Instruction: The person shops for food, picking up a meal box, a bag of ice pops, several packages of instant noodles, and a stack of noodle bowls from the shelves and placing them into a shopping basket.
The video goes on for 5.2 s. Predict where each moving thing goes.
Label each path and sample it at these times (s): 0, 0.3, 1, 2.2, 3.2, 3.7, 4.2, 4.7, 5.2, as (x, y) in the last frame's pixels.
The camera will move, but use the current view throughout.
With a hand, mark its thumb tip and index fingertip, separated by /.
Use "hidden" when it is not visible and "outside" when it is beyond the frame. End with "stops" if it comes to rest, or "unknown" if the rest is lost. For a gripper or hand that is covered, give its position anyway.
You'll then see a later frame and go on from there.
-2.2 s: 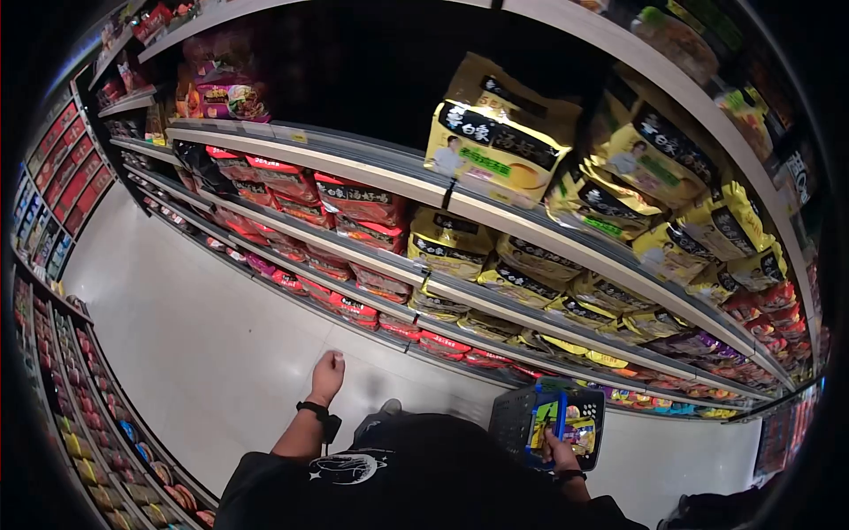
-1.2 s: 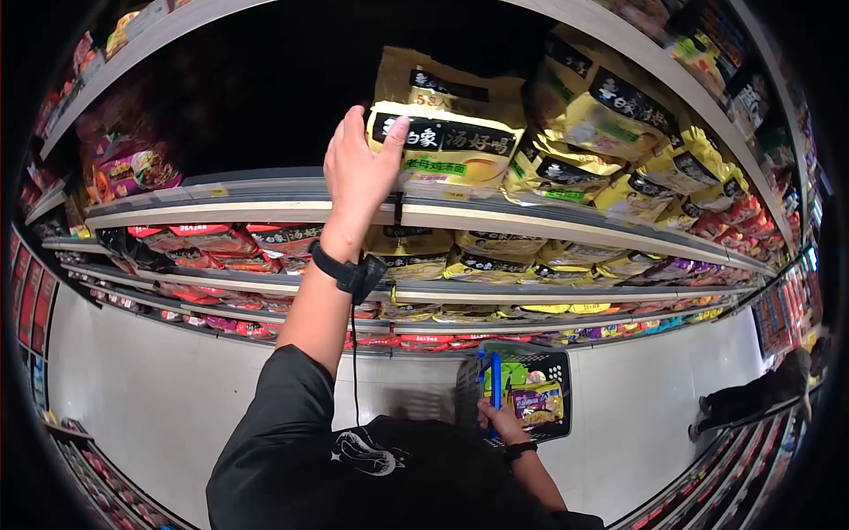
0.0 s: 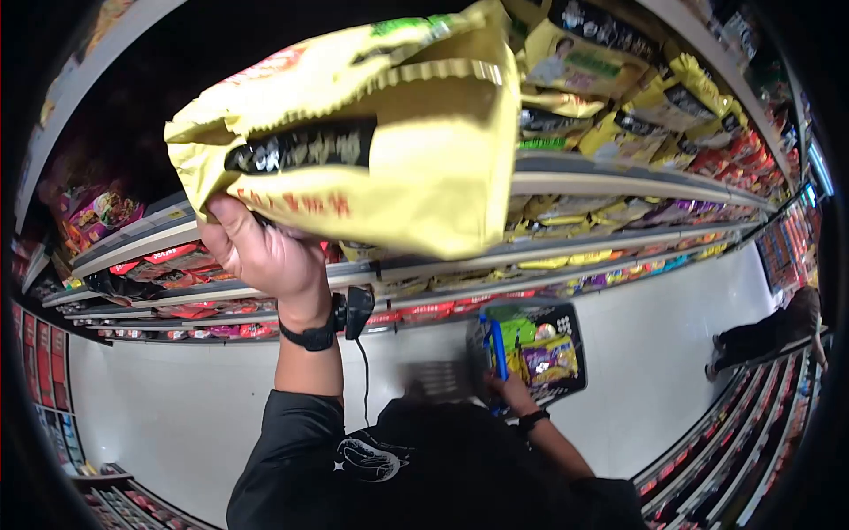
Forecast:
yellow instant noodle multipack: (352, 139) (473, 318) (524, 389) (511, 410) (517, 404) (511, 405) (522, 412) (508, 431) (561, 400)
dark shopping basket with blue handle: (528, 354) (553, 381) (543, 357) (543, 357) (543, 357) (543, 357) (543, 357) (543, 357) (539, 363)
left hand: (220, 207)/(232, 175) (390, 295)/(392, 272) (550, 401)/(549, 387) (544, 420)/(553, 418) (570, 426)/(569, 415) (568, 423)/(569, 413) (570, 437)/(568, 434) (573, 450)/(572, 445) (525, 401)/(510, 383)
right hand: (487, 378)/(487, 374) (493, 384)/(494, 376) (589, 392)/(572, 384) (606, 411)/(581, 411) (615, 422)/(595, 417) (612, 422)/(592, 407) (623, 411)/(612, 400) (583, 453)/(589, 450) (602, 421)/(602, 421)

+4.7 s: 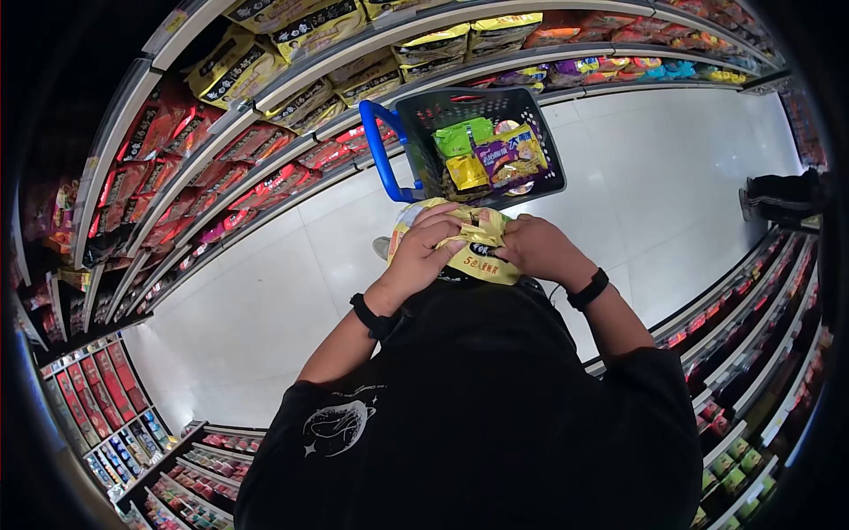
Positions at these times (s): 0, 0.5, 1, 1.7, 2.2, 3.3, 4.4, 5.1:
yellow instant noodle multipack: (460, 242) (532, 203) (465, 158) (465, 187) stops
dark shopping basket with blue handle: (478, 148) (475, 151) (474, 147) (478, 152) (468, 147) (415, 164) (366, 179) (283, 233)
left hand: (465, 244)/(462, 237) (402, 181)/(371, 161) (402, 185)/(376, 174) (405, 190)/(382, 181) (339, 319)/(340, 315) (312, 352)/(315, 351) (223, 342)/(232, 346) (249, 399)/(253, 395)
right hand: (503, 255)/(517, 252) (542, 210)/(544, 212) (469, 163)/(477, 165) (519, 239)/(525, 248) (368, 175)/(373, 165) (333, 136)/(339, 143) (278, 179)/(286, 188) (196, 248)/(204, 253)

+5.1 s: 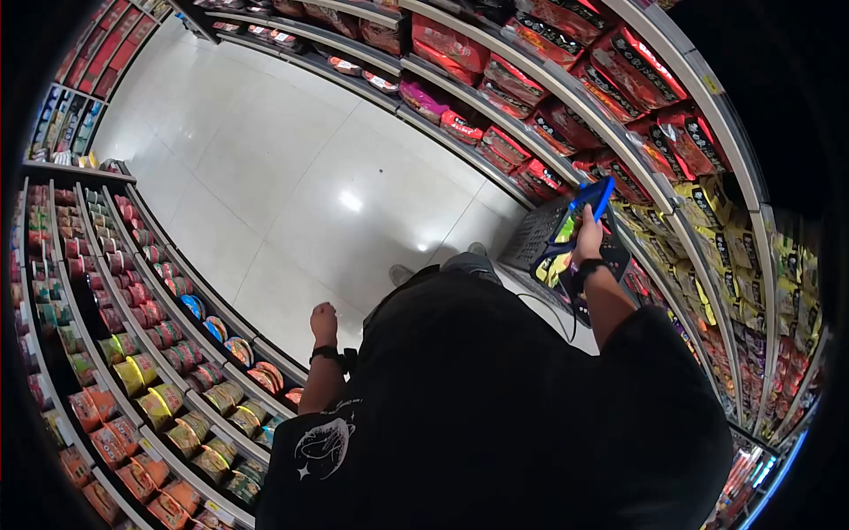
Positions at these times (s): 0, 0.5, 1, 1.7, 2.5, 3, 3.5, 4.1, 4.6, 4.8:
dark shopping basket with blue handle: (564, 252) (531, 225) (502, 181) (483, 170) (454, 149) (406, 127) (385, 118) stops
left hand: (328, 303)/(332, 302) (319, 301)/(321, 298) (349, 234)/(346, 228) (422, 105)/(407, 91) (374, 85)/(368, 87) (314, 68)/(307, 76) (301, 151)/(286, 149) (316, 183)/(310, 182) (323, 170)/(320, 173) (331, 156)/(327, 160)
right hand: (588, 206)/(582, 216) (512, 154)/(512, 164) (449, 174)/(455, 165) (552, 307)/(549, 309) (516, 266)/(515, 266) (637, 118)/(637, 119) unknown

